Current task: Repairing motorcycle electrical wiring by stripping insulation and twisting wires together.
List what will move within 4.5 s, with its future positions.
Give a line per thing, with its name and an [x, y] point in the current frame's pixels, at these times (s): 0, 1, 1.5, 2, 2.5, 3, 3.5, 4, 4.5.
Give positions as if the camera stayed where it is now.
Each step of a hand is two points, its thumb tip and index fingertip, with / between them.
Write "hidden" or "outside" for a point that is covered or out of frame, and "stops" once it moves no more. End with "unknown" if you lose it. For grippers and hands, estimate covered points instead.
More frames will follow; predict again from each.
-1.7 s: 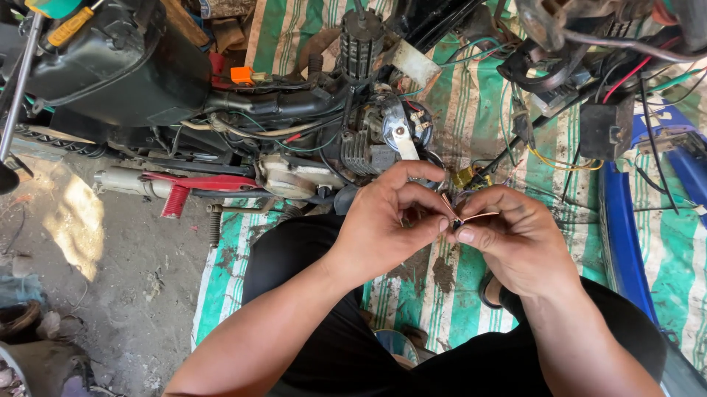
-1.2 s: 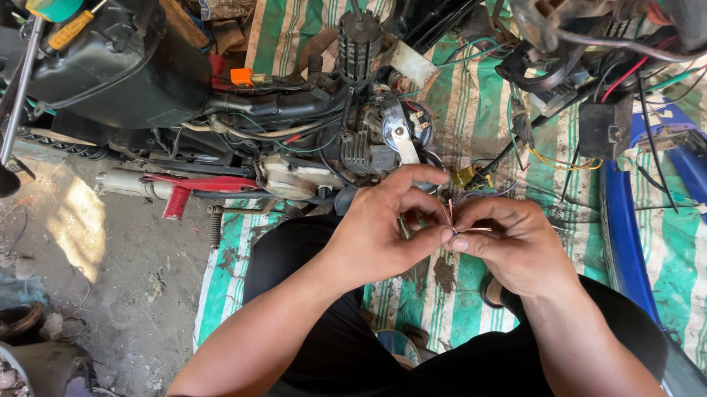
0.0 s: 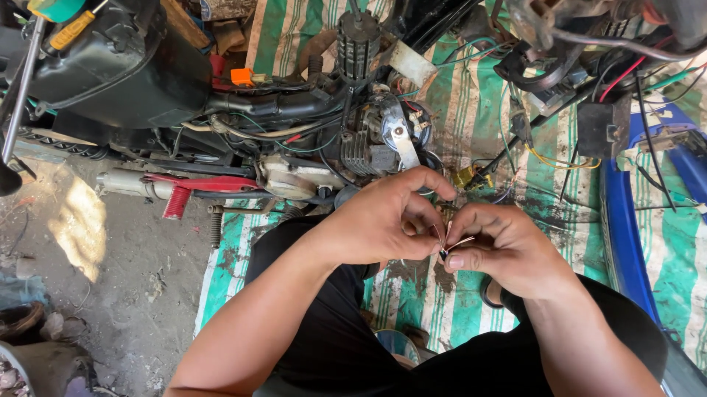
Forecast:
purple and black wire bunch with stripped copper ends: [444, 251] [458, 267] [443, 249] [439, 249] [440, 242] [450, 243] [453, 233] [446, 233] [445, 235]
left hand: [429, 246]/[453, 201] [442, 245]/[476, 235] [421, 236]/[441, 188] [424, 244]/[445, 195] [427, 237]/[438, 191] [438, 232]/[443, 204] [411, 219]/[424, 183] [432, 239]/[438, 194] [432, 239]/[439, 189]
right hand: [450, 266]/[453, 248] [467, 278]/[455, 261] [451, 264]/[453, 245] [448, 263]/[453, 247] [447, 251]/[452, 241] [456, 244]/[457, 234] [463, 241]/[463, 230] [454, 242]/[461, 237] [456, 246]/[459, 239]

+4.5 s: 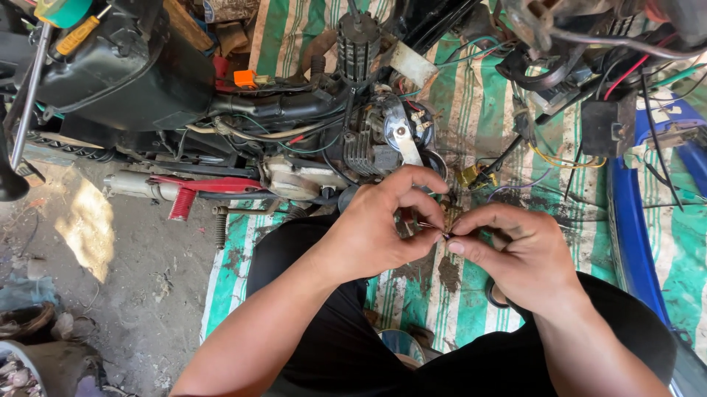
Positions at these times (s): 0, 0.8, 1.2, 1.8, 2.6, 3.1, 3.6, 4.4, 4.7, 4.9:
purple and black wire bunch with stripped copper ends: [446, 235] [462, 249] [457, 243] [458, 246] [455, 256] [458, 240] [469, 234] [485, 233] [478, 232] [467, 244]
left hand: [432, 239]/[440, 189] [449, 245]/[440, 243] [442, 244]/[439, 224] [440, 243]/[429, 214] [439, 254]/[435, 221] [441, 238]/[435, 210] [452, 232]/[452, 196] [464, 234]/[467, 221] [414, 196]/[440, 182] [432, 209]/[452, 210]
right hand: [457, 246]/[460, 239] [492, 256]/[469, 234] [469, 260]/[463, 239] [477, 260]/[463, 235] [469, 260]/[466, 248] [465, 263]/[469, 243] [492, 232]/[477, 229] [505, 227]/[492, 230] [492, 233]/[474, 227] [479, 248]/[471, 245]

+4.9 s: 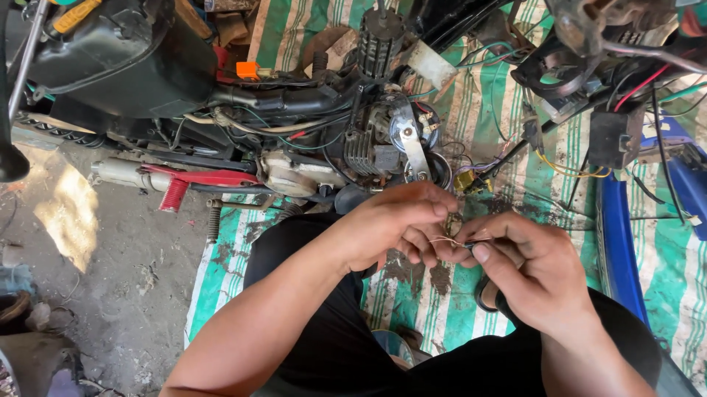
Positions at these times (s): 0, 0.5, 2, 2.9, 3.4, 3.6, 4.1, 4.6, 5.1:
purple and black wire bunch with stripped copper ends: [470, 246] [466, 240] [470, 226] [489, 232] [504, 224] [515, 222] [519, 222] [522, 220] [510, 224]
left hand: [438, 209]/[456, 211] [443, 241]/[454, 199] [454, 238]/[468, 214] [476, 242]/[484, 240] [486, 224]/[490, 216] [489, 220]/[510, 211] [483, 222]/[499, 215] [495, 221]/[507, 212] [482, 222]/[498, 213]
right hand: [481, 250]/[474, 247] [479, 248]/[471, 245] [486, 227]/[483, 231] [506, 234]/[494, 230] [519, 232]/[517, 228] [531, 230]/[529, 217] [534, 229]/[532, 215] [534, 227]/[534, 208] [523, 238]/[516, 211]

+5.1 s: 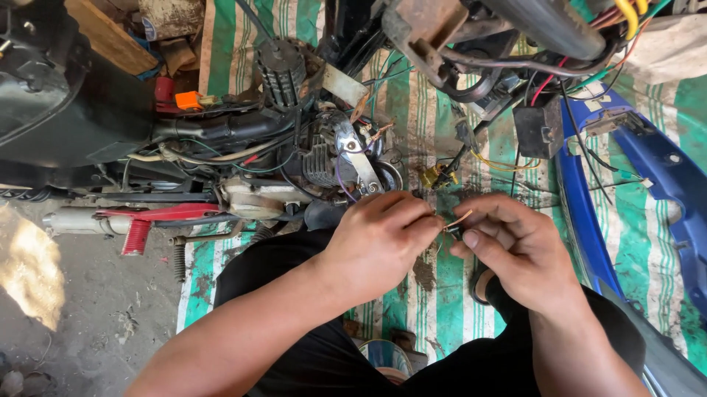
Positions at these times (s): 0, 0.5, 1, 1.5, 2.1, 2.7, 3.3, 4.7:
purple and black wire bunch with stripped copper ends: [452, 228] [437, 245] [439, 247] [435, 253] [416, 239] [402, 235] stops
left hand: [422, 231]/[434, 221] [412, 245]/[421, 238] [411, 245]/[416, 245] [409, 246]/[414, 245] [392, 221]/[408, 232] [406, 225]/[408, 219] [404, 220]/[408, 218] [398, 243]/[413, 218]
right hand: [471, 238]/[460, 213] [460, 266]/[450, 232] [452, 258]/[449, 243] [455, 258]/[448, 247] [436, 238]/[429, 237] [416, 237]/[413, 238] [421, 237]/[416, 237] [425, 242]/[417, 240]

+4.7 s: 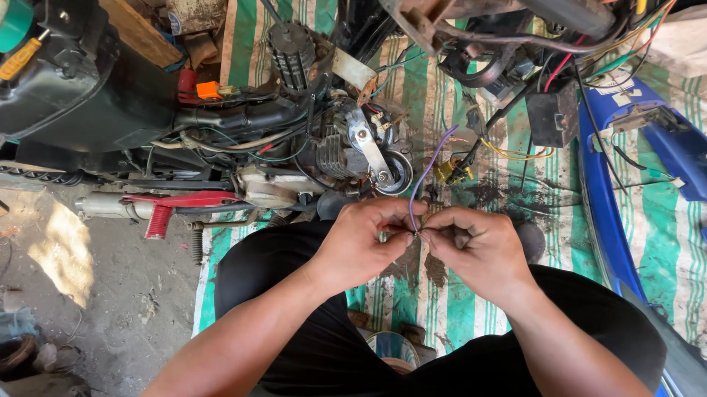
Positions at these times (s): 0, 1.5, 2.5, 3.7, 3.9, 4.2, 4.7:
right hand: [435, 237]/[427, 234] [437, 237]/[425, 225] [434, 233]/[437, 233] [428, 239]/[429, 254] [435, 253]/[445, 208] [428, 239]/[428, 240] [429, 231]/[427, 232]

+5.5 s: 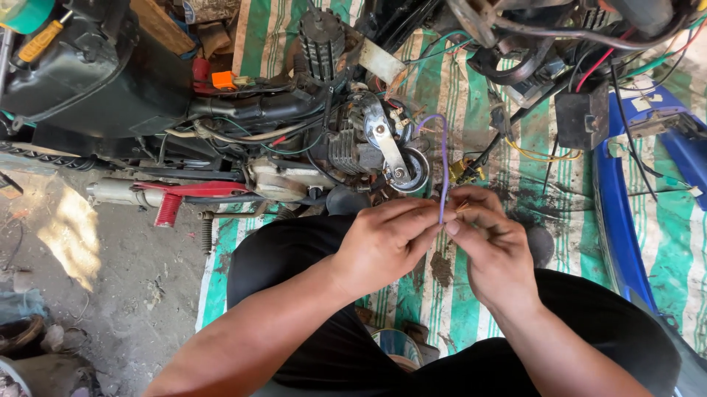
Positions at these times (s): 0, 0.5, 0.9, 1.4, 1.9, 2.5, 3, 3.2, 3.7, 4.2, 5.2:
purple and black wire bunch with stripped copper ends: [442, 217] [429, 215] [432, 218] [431, 216] [426, 215] [427, 220] [425, 219] [424, 217] [429, 220] [432, 220] [427, 216]
left hand: [436, 216]/[450, 212] [424, 224]/[432, 206] [427, 224]/[436, 214] [426, 223]/[433, 213] [428, 221]/[431, 207] [428, 229]/[427, 213] [430, 228]/[427, 211] [427, 227]/[424, 209] [431, 229]/[430, 216] [428, 225]/[435, 220] [430, 222]/[429, 209]
right hand: [447, 222]/[447, 235] [458, 246]/[457, 230] [448, 242]/[444, 228] [440, 235]/[446, 221] [491, 220]/[469, 214] [460, 246]/[447, 219] [464, 252]/[451, 223] [440, 253]/[464, 231] [450, 224]/[450, 233] [448, 224]/[450, 225] [450, 225]/[448, 231]

